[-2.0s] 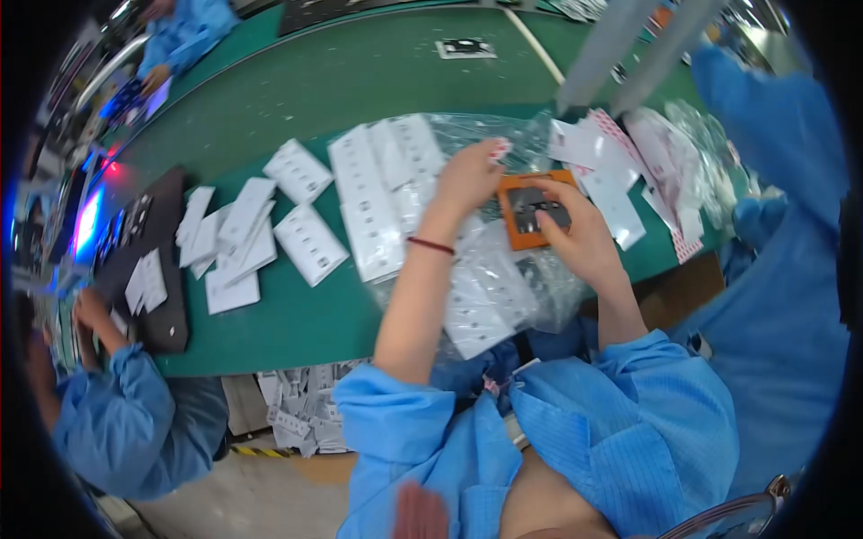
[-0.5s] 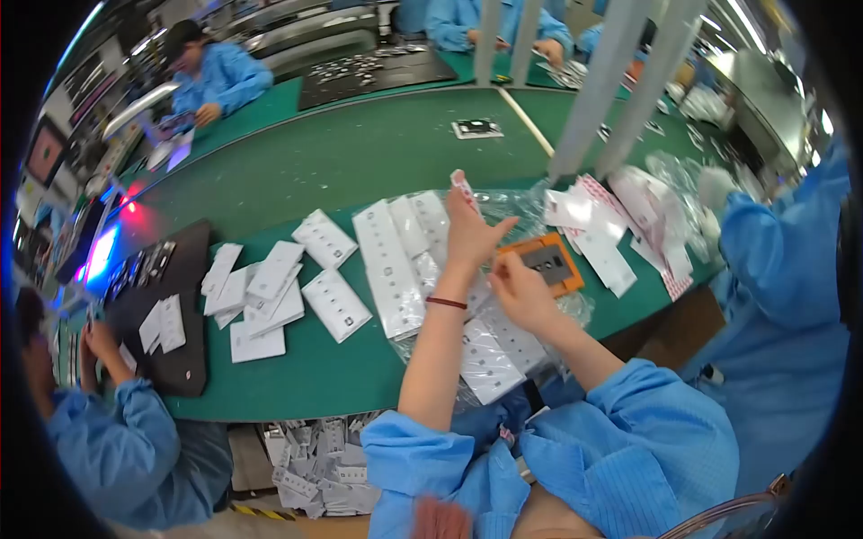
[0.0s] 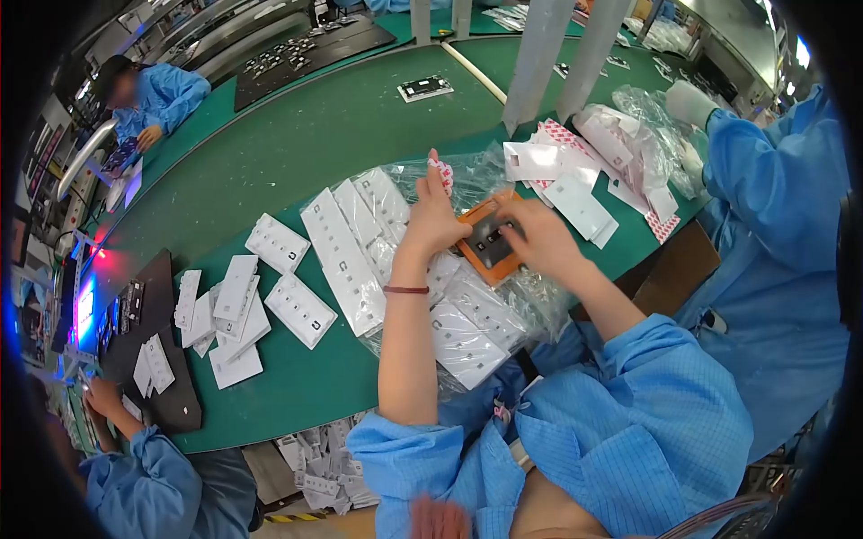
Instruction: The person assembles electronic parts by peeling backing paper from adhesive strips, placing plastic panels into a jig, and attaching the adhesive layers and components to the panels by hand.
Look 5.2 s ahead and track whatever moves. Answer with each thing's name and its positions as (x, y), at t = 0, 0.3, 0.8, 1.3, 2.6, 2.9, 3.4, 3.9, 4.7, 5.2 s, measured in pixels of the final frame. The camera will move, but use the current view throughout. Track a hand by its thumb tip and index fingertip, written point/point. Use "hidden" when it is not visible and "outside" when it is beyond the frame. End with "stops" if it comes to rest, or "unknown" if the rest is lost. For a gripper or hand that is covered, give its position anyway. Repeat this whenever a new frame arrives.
white backing paper with red print: (444, 177) (436, 177) (442, 184) (450, 182) (386, 166) (402, 164) (435, 184) (422, 166) (445, 258) (416, 240)
black adhesive sheet with cutouts: (492, 240) (535, 224) stops
white plastic panel: hidden hidden hidden hidden hidden hidden (444, 272) (457, 264) (459, 260) (467, 261)
clear plastic bag: (458, 267) (458, 267) (469, 259) (462, 264) (456, 264) (459, 247) (474, 248) stops
left hand: (464, 229)/(428, 151) (453, 220)/(422, 152) (448, 218)/(427, 154) (459, 211)/(445, 165) (415, 168)/(382, 148) (436, 168)/(404, 147) (460, 224)/(446, 166) (439, 206)/(432, 153) (477, 278)/(449, 242) (439, 259)/(422, 224)
right hand: (506, 235)/(501, 210) (496, 207)/(476, 192) (477, 151)/(477, 147) (510, 136)/(510, 137) (453, 255)/(450, 249) (445, 272)/(445, 263) (460, 256)/(469, 262) (473, 255)/(482, 260) (466, 294)/(470, 268) (482, 273)/(488, 251)

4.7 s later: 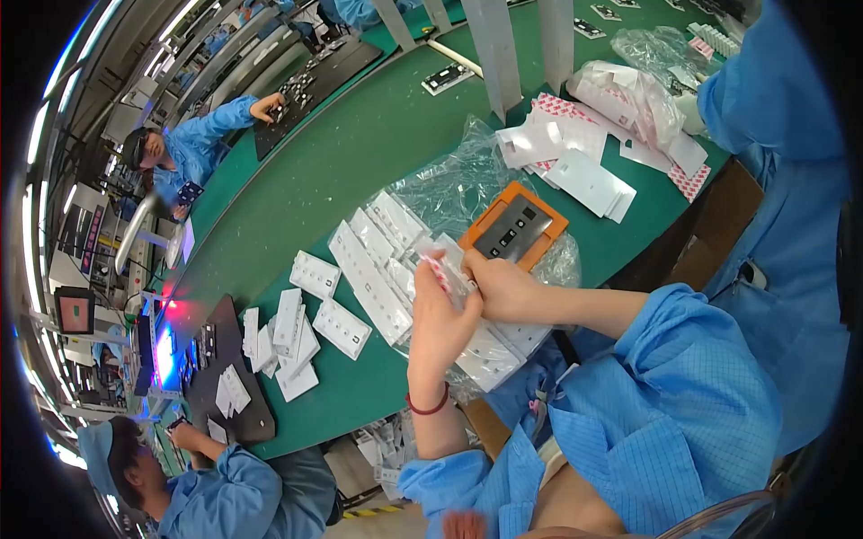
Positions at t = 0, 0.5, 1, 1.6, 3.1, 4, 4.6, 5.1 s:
white backing paper with red print: (438, 272) (411, 259) (454, 235) (436, 216) (444, 218) (452, 221) (442, 220) (444, 208)
white plastic panel: (456, 269) (464, 269) (494, 201) (491, 209) (478, 184) (495, 186) (514, 155) (516, 224)
left hand: (471, 285)/(440, 256) (436, 273)/(414, 244) (454, 249)/(452, 223) (452, 209)/(444, 196) (460, 212)/(447, 194) (464, 215)/(452, 196) (448, 208)/(438, 196) (455, 220)/(436, 210)
right hand: (470, 299)/(473, 272) (480, 277)/(488, 253) (519, 207)/(522, 192) (534, 193)/(519, 187) (500, 217)/(493, 205) (522, 199)/(515, 186) (542, 163)/(539, 149) (515, 198)/(516, 187)

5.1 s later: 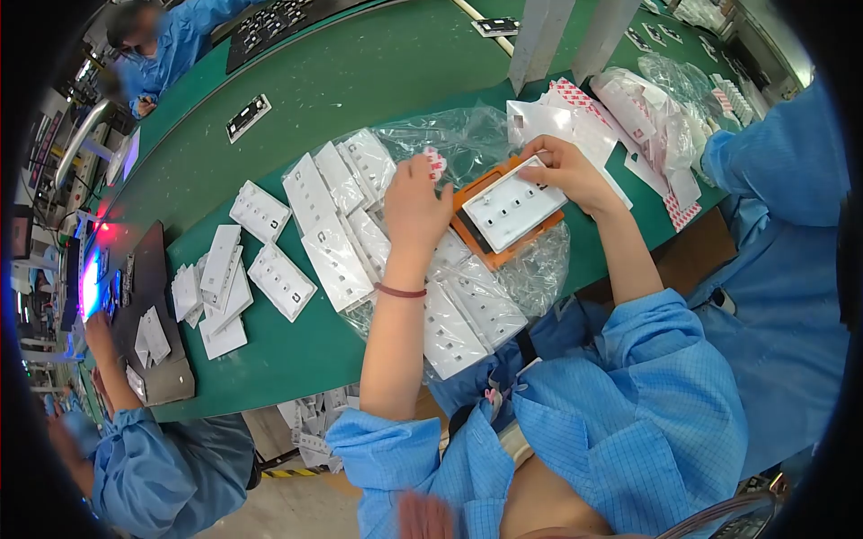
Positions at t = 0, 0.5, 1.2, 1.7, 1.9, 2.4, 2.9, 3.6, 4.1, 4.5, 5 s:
white backing paper with red print: (434, 164) (442, 173) (445, 179) stops
white plastic panel: (514, 203) (504, 202) (504, 207) (504, 210) (504, 212) (504, 213) (504, 217) (502, 220) (502, 220) (497, 225) (491, 227)
left hand: (443, 181)/(425, 164) (454, 195)/(442, 173) (458, 197)/(446, 184) stops
right hand: (522, 175)/(523, 164) (506, 178)/(506, 165) (506, 183)/(509, 170) (507, 189)/(511, 176) (506, 189)/(512, 176) (504, 188)/(514, 175) (507, 191)/(517, 180) (553, 222)/(527, 205) (541, 245)/(522, 217) (513, 236)/(483, 198) (515, 252)/(478, 201)

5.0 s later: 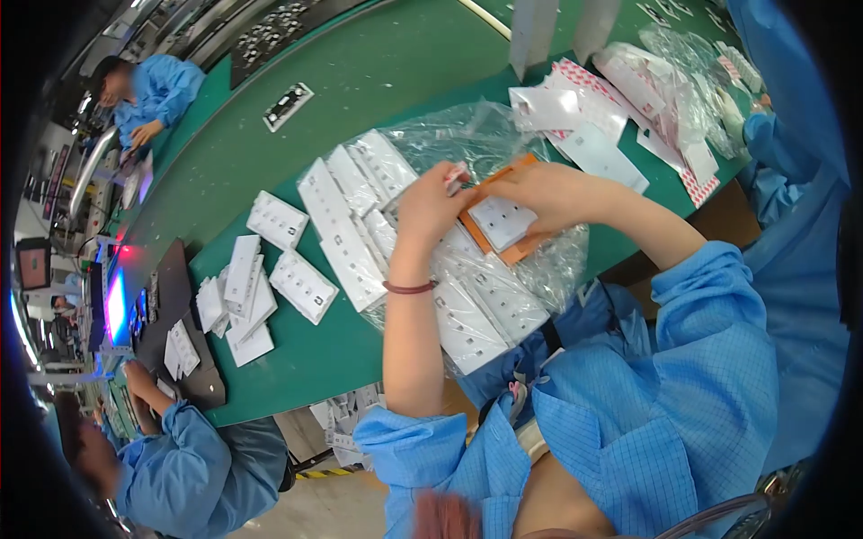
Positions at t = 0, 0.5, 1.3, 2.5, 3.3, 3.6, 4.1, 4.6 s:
white backing paper with red print: (456, 177) (458, 175) (460, 171) (447, 151) (463, 164) (475, 190) (493, 254) (411, 202)
white plastic panel: (506, 217) (509, 228) (287, 263) stops
white plastic panel: hidden hidden hidden hidden (527, 213) (537, 168) (523, 128) (396, 175)
left hand: (475, 194)/(460, 182) (472, 193)/(459, 178) (468, 188)/(456, 181) (453, 161)/(444, 151) (484, 171)/(476, 159) (501, 196)/(502, 195) (514, 262)/(517, 266) (402, 219)/(437, 189)
right hand: (531, 241)/(490, 192) (522, 226)/(494, 197) (302, 254)/(280, 208) (504, 261)/(510, 254) (554, 175)/(547, 154) (568, 142)/(558, 121) (561, 124)/(557, 101) (490, 162)/(490, 124)

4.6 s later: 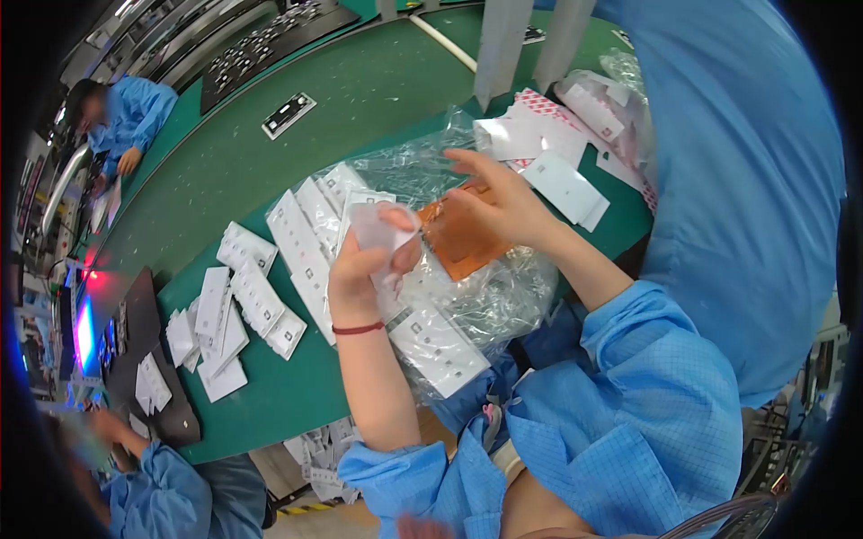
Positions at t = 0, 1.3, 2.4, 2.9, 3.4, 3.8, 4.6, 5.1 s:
white backing paper with red print: (382, 237) (420, 228) (405, 200) (427, 221) (439, 217) (441, 245) (440, 233) (441, 233)
white plastic panel: (364, 209) (368, 227) stops
adhesive sheet with white backing: hidden (547, 173) (479, 169) (468, 221) (470, 222) (460, 217) stops
left hand: (373, 253)/(406, 223) (433, 215)/(443, 192) (438, 220)/(427, 171) (451, 218)/(449, 173) (463, 227)/(460, 195) (450, 228)/(461, 206) (447, 220)/(465, 218) (448, 224)/(466, 219)
right hand: (455, 194)/(455, 156) (553, 191)/(554, 191) (491, 189)/(506, 188) (460, 252)/(476, 217) (455, 258)/(471, 214) (467, 242)/(475, 222) (472, 244)/(475, 232) (472, 244)/(477, 232)

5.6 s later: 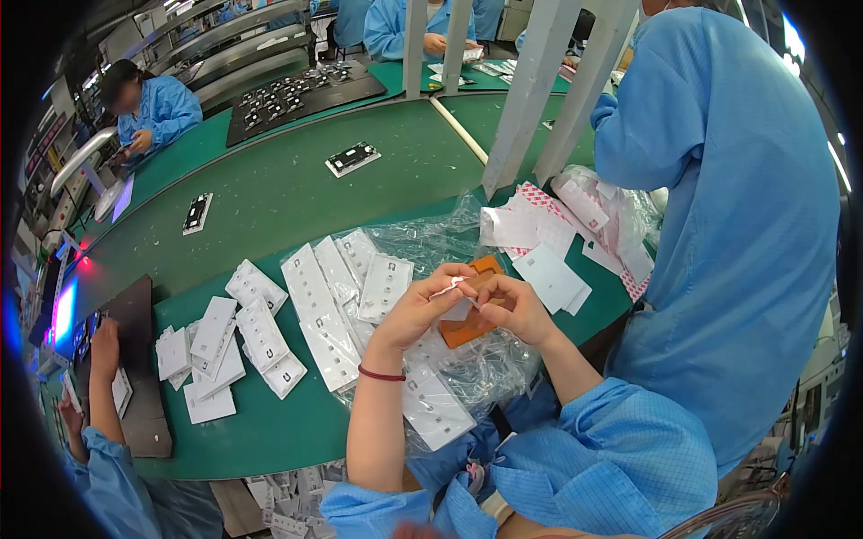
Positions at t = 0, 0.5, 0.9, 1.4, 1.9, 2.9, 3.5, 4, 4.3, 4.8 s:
white backing paper with red print: (453, 302) (451, 306) (446, 314) (449, 313) (453, 317) (439, 318) (439, 319) (439, 317) (443, 317) (441, 306)
adhesive sheet with white backing: (469, 294) (469, 291) (469, 291) (468, 291) (469, 296) (474, 294) (479, 287) (499, 277) (483, 275) (473, 284)
left hand: (458, 292)/(471, 297) (456, 291)/(473, 292) (453, 295)/(465, 296) (456, 293)/(470, 288) (456, 298)/(473, 289) (442, 298)/(452, 291) (447, 297)/(444, 301) (449, 300)/(442, 303) (448, 292)/(459, 285) (442, 283)/(453, 271)
right hand: (480, 310)/(480, 304) (476, 311)/(481, 298) (472, 314)/(479, 296) (473, 312)/(480, 300) (477, 311)/(480, 302) (464, 322)/(488, 297) (466, 315)/(486, 263) (532, 252)/(503, 238) (495, 285)/(518, 231) (464, 312)/(484, 248)

